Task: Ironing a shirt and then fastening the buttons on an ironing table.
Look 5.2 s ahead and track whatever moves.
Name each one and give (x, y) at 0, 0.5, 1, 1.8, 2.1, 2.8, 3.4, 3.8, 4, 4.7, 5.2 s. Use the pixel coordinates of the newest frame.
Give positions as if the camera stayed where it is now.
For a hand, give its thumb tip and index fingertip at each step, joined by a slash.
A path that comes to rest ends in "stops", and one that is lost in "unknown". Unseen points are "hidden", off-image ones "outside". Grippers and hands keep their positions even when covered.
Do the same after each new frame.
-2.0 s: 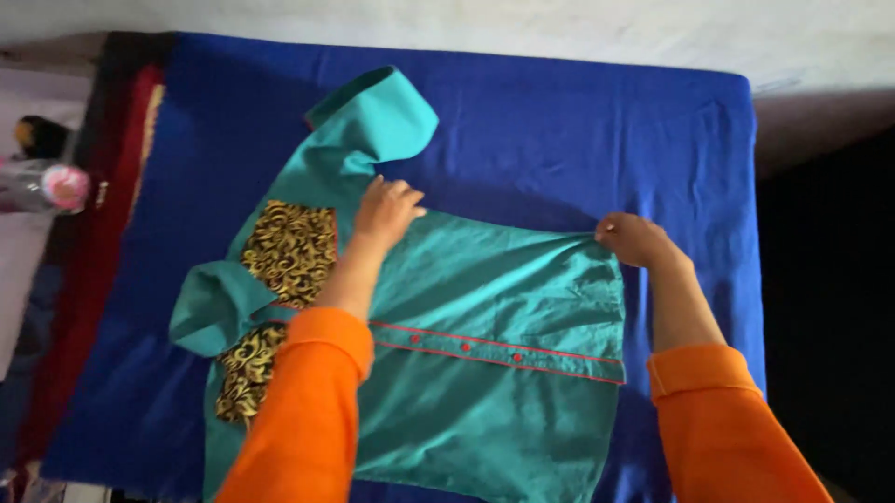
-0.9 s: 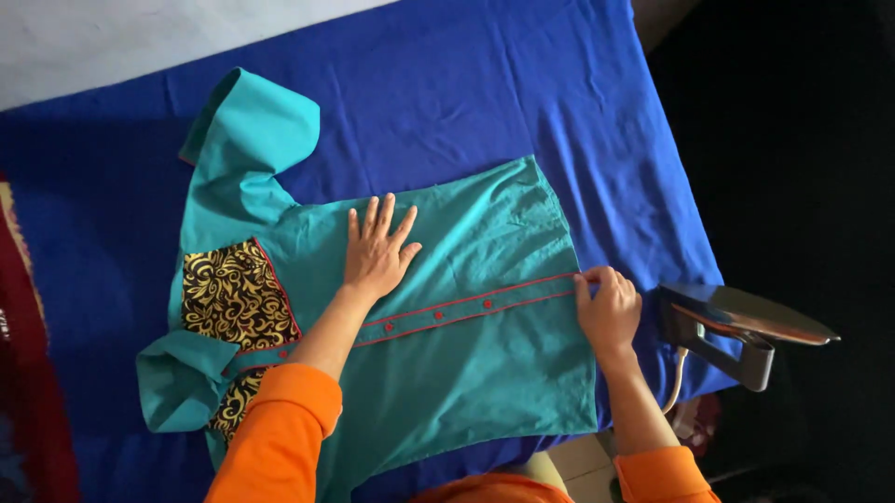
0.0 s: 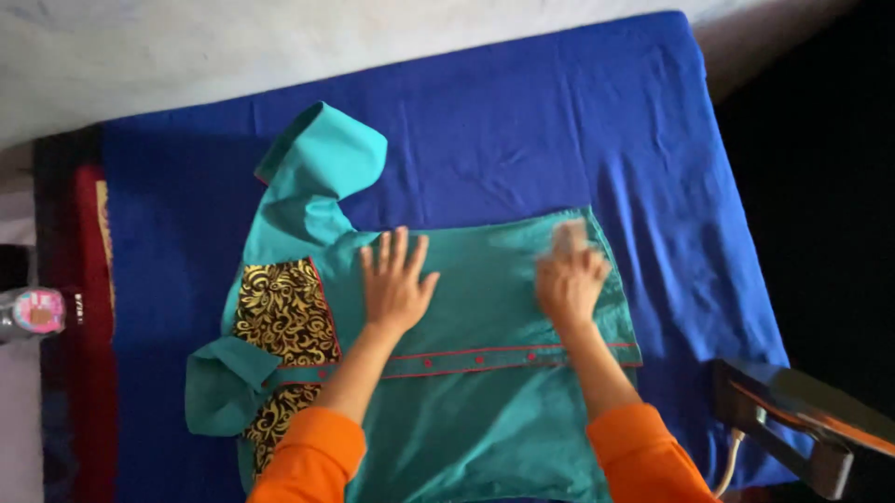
teal button-up shirt with black and gold yoke: (425, 349) (427, 350) (424, 346) (421, 329) (437, 338) (430, 335) (417, 337) (430, 324) (433, 323) (436, 329) (437, 332)
left hand: (440, 267)/(429, 229) (274, 251)/(246, 260) (405, 282)/(399, 251) (435, 322)/(421, 284) (406, 356)/(406, 332) (433, 482)/(432, 469) (398, 484)/(403, 480) (270, 457)/(254, 466) (275, 453)/(263, 462) (270, 449)/(268, 466) (268, 478)/(266, 495)
right hand: (541, 255)/(562, 224) (522, 266)/(538, 234) (454, 283)/(456, 251) (514, 293)/(509, 283) (575, 348)/(580, 329) (590, 480)/(587, 470) (597, 470)/(604, 467) (627, 396)/(632, 392) (622, 400)/(628, 397) (629, 382)/(633, 380) (639, 405)/(641, 401)

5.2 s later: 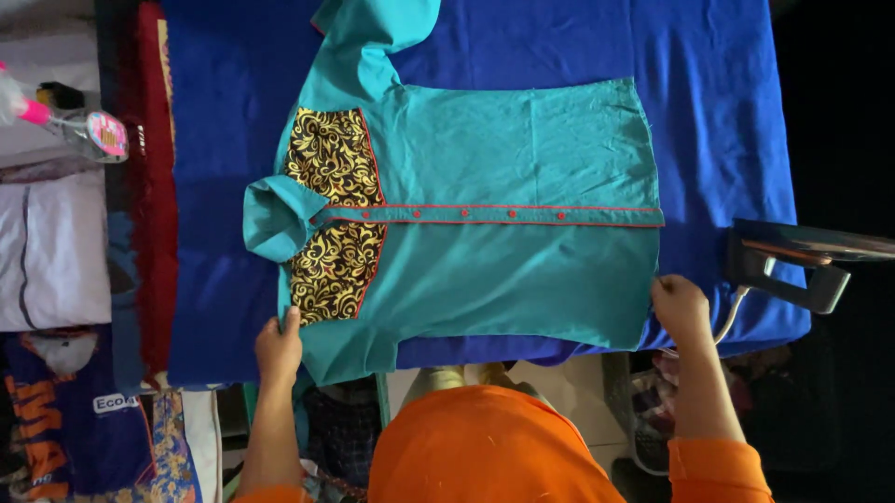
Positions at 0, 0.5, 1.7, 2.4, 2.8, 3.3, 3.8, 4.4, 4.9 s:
left hand: (296, 312)/(291, 330) (250, 232)/(274, 258) (331, 231)/(317, 228) (484, 290)/(488, 243) (485, 294)/(481, 249) (497, 268)/(487, 235) (500, 280)/(483, 233) (503, 289)/(500, 247) (503, 291)/(513, 257)
right hand: (652, 290)/(653, 291) (655, 294)/(657, 297) (605, 272)/(611, 267) (556, 322)/(569, 292) (567, 137)/(573, 132) (446, 98)/(452, 86) (454, 83)/(461, 76) (492, 90)/(508, 88) (522, 93)/(542, 85)

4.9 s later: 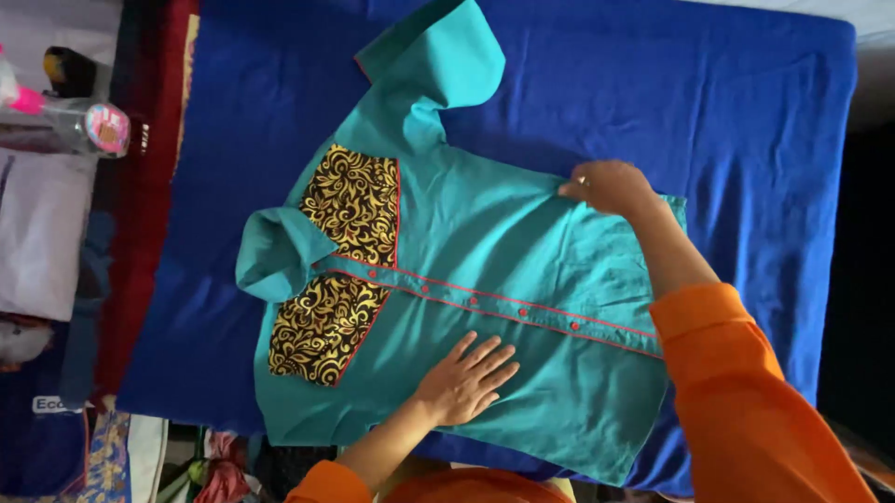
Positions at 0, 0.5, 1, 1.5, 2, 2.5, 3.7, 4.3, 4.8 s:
teal button-up shirt with black and gold yoke: (475, 288) (485, 289) (481, 289) (479, 289) (475, 293) (482, 295) (486, 296) (507, 277) (489, 285)
left hand: (498, 396)/(516, 363) (523, 414)/(554, 383) (601, 481)/(640, 436) (635, 407)/(643, 397) (565, 200)/(571, 183) (592, 196)/(591, 187) (443, 253)/(442, 232) (461, 388)/(472, 343) (457, 408)/(467, 368)
right hand: (561, 190)/(582, 184) (617, 207)/(635, 197) (667, 213)/(678, 206) (705, 219)/(718, 218) (673, 239)/(696, 251) (696, 226)/(709, 238) (587, 275)/(605, 254) (616, 451)/(637, 430) (565, 458)/(593, 425)

